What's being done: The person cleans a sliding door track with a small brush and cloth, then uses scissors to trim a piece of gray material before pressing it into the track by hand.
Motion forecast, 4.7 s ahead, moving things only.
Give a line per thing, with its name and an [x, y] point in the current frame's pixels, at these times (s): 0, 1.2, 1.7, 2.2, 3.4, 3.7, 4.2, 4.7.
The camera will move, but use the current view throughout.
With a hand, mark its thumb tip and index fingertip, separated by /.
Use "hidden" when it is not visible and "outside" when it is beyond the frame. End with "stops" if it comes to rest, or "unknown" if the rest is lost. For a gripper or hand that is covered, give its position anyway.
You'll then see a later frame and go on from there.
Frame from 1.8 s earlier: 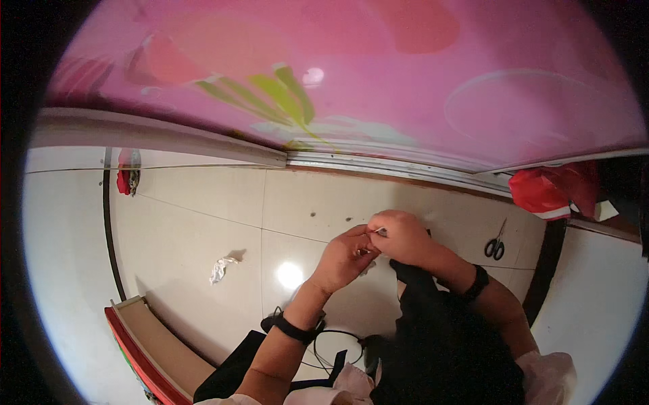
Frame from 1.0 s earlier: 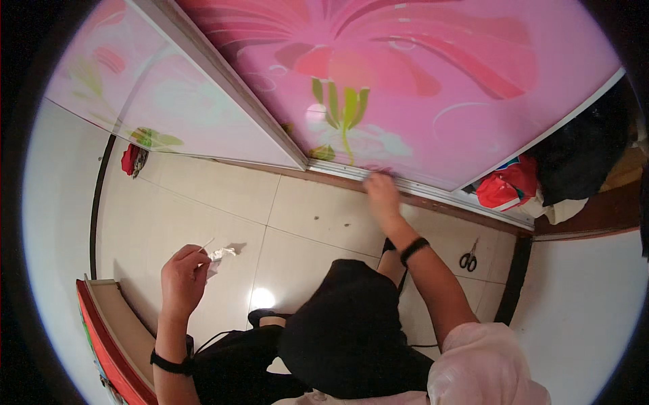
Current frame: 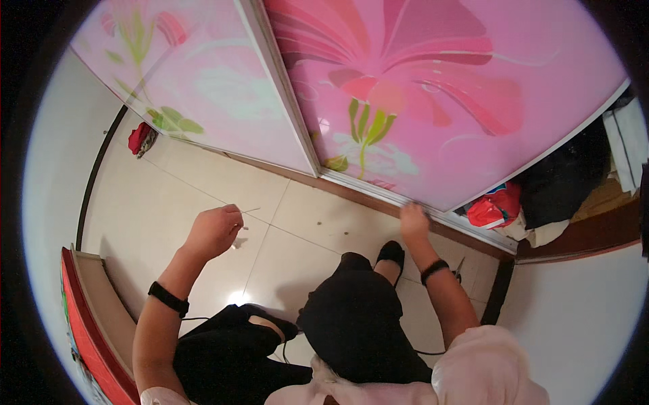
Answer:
gray cloth: [414, 206] [477, 234] [449, 222] [501, 279] [482, 235] [404, 253] [332, 174] [406, 210]
white cotton swab: [250, 211] [257, 217] [263, 219] [261, 224] [265, 228] [274, 204] [328, 156] [323, 173]
small clear plastic bag: [238, 242] [245, 243] [254, 243] [256, 241] [259, 243] hidden hidden hidden
left hand: [236, 227]/[237, 228] [241, 232]/[241, 232] [246, 232]/[246, 233] [245, 236]/[246, 237] [250, 239]/[249, 240] [259, 213]/[255, 215] [315, 173]/[315, 172] [307, 184]/[306, 185]
right hand: [406, 219]/[405, 214] [472, 245]/[474, 238] [455, 237]/[450, 222] [499, 290]/[499, 284] [478, 239]/[482, 230] [416, 245]/[411, 239] [342, 187]/[334, 178] [408, 223]/[405, 215]

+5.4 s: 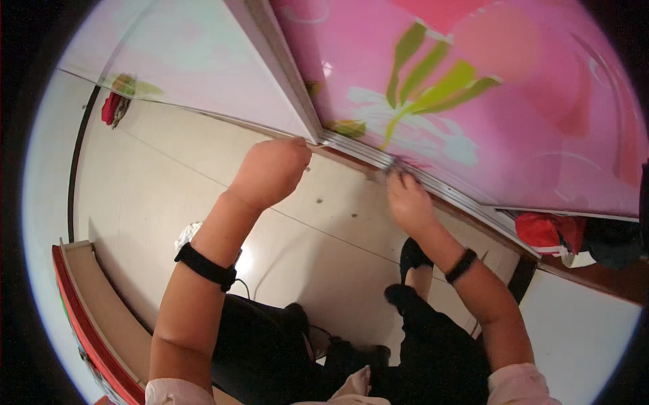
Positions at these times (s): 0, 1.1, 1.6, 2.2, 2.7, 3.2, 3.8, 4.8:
gray cloth: [393, 168] [328, 136] [427, 195] [421, 239] [431, 239] [417, 247] [470, 239] [464, 245]
white cotton swab: [318, 146] [324, 144] [341, 166] [397, 188] [396, 187] [400, 198] hidden [321, 139]
white cotton swab: hidden hidden hidden [403, 208] [412, 215] [406, 227] [466, 218] [456, 223]
left hand: [301, 163]/[298, 163] [296, 162]/[294, 164] [320, 183]/[320, 182] [394, 206]/[391, 218] [392, 211]/[388, 217] [391, 217]/[391, 219] [335, 166]/[343, 136] [316, 152]/[309, 144]
right hand: [393, 194]/[392, 178] [329, 157]/[330, 148] [435, 205]/[436, 196] [419, 227]/[420, 210] [435, 219]/[433, 217] [419, 234]/[418, 229] [475, 227]/[476, 221] [466, 236]/[468, 230]

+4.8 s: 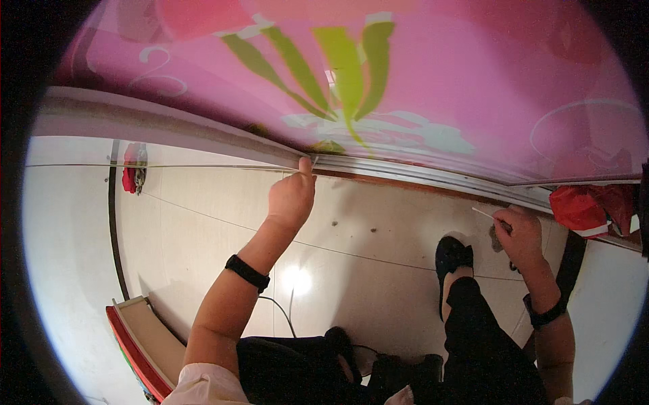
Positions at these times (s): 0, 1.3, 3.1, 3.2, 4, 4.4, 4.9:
white cotton swab: [484, 213] [479, 218] [476, 218] stops
left hand: [313, 177]/[304, 171] [304, 173]/[304, 171] [305, 165]/[305, 158] [305, 164]/[305, 157] [331, 166]/[309, 160] [316, 164]/[307, 165] [306, 169]/[305, 171]

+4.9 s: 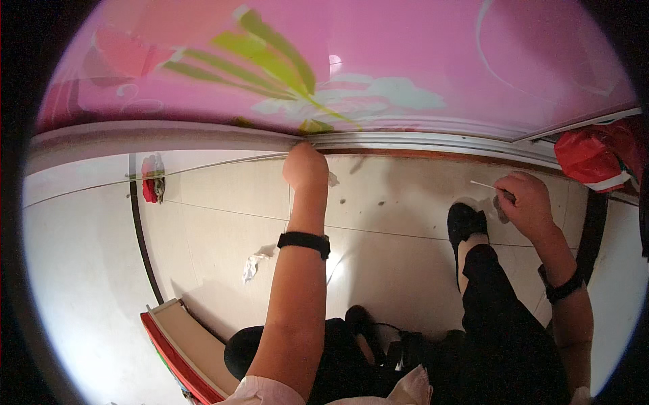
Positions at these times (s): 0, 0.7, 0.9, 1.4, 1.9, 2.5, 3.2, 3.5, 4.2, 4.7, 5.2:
gray cloth: [502, 207] [509, 197] [518, 188] [542, 187] [547, 189] [534, 184] [520, 178] [513, 178] [505, 175] [496, 182] [529, 190]
white cotton swab: [483, 184] [491, 173] [503, 162] [529, 161] [537, 161] [524, 158] [511, 155] [506, 154] [502, 154] hidden hidden
small clear plastic bag: [333, 179] [364, 180] [351, 184] [356, 171] stops
left hand: [312, 153]/[311, 154] [352, 149]/[353, 148] [342, 151]/[343, 148] [343, 141]/[341, 141] [347, 141]/[340, 143] stops
right hand: [503, 195]/[502, 187] [510, 185]/[509, 176] [520, 176]/[522, 169] [545, 173]/[547, 164] [550, 170]/[552, 162] [537, 161]/[540, 156] [521, 155]/[526, 154] [517, 154]/[521, 154] [511, 151]/[515, 152] [503, 155]/[507, 156] [535, 158]/[539, 160]

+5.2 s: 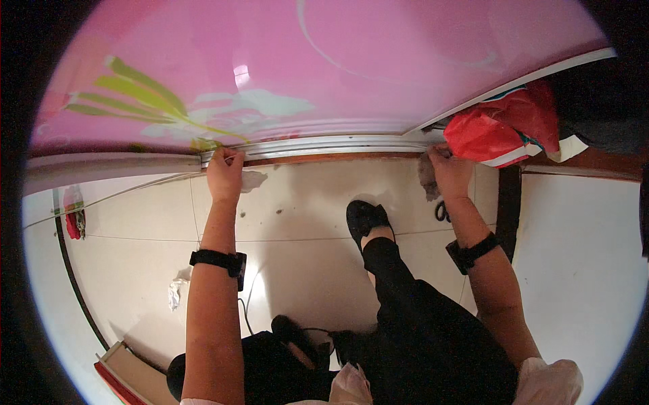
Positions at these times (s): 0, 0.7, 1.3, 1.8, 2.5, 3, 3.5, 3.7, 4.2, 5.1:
gray cloth: [428, 176] [481, 176] [452, 176] [491, 179] [511, 177] [508, 175] [504, 175] [502, 178] [495, 182] [495, 179]
right hand: [431, 146]/[436, 147] [488, 156]/[494, 155] [463, 151]/[472, 151] [498, 156]/[504, 158] [523, 161]/[525, 162] [523, 158]/[525, 161] [515, 156]/[519, 158] [512, 154]/[515, 155] [504, 153]/[506, 151] [502, 150]/[508, 148]

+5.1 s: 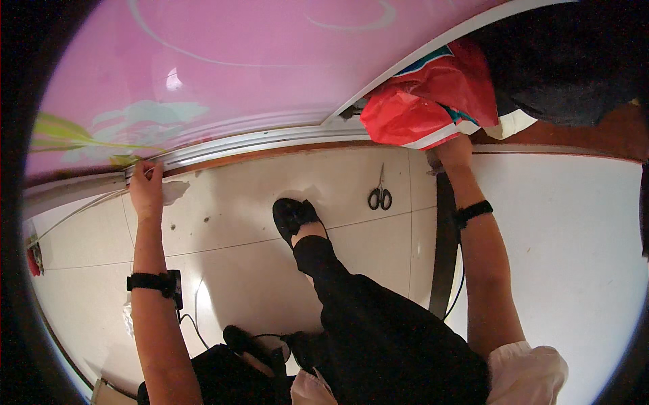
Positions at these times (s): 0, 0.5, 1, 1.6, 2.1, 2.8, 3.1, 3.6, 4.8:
gray cloth: [434, 162] [429, 164] [425, 164] [433, 163] [418, 162] [419, 162] [399, 161] [404, 163] [376, 163]
right hand: [440, 132]/[447, 129] [435, 136]/[442, 134] [429, 130]/[436, 125] [438, 134]/[443, 127] [415, 134]/[423, 130] [421, 134]/[424, 126] [397, 129]/[401, 114] [405, 132]/[407, 122] [376, 137]/[381, 132]

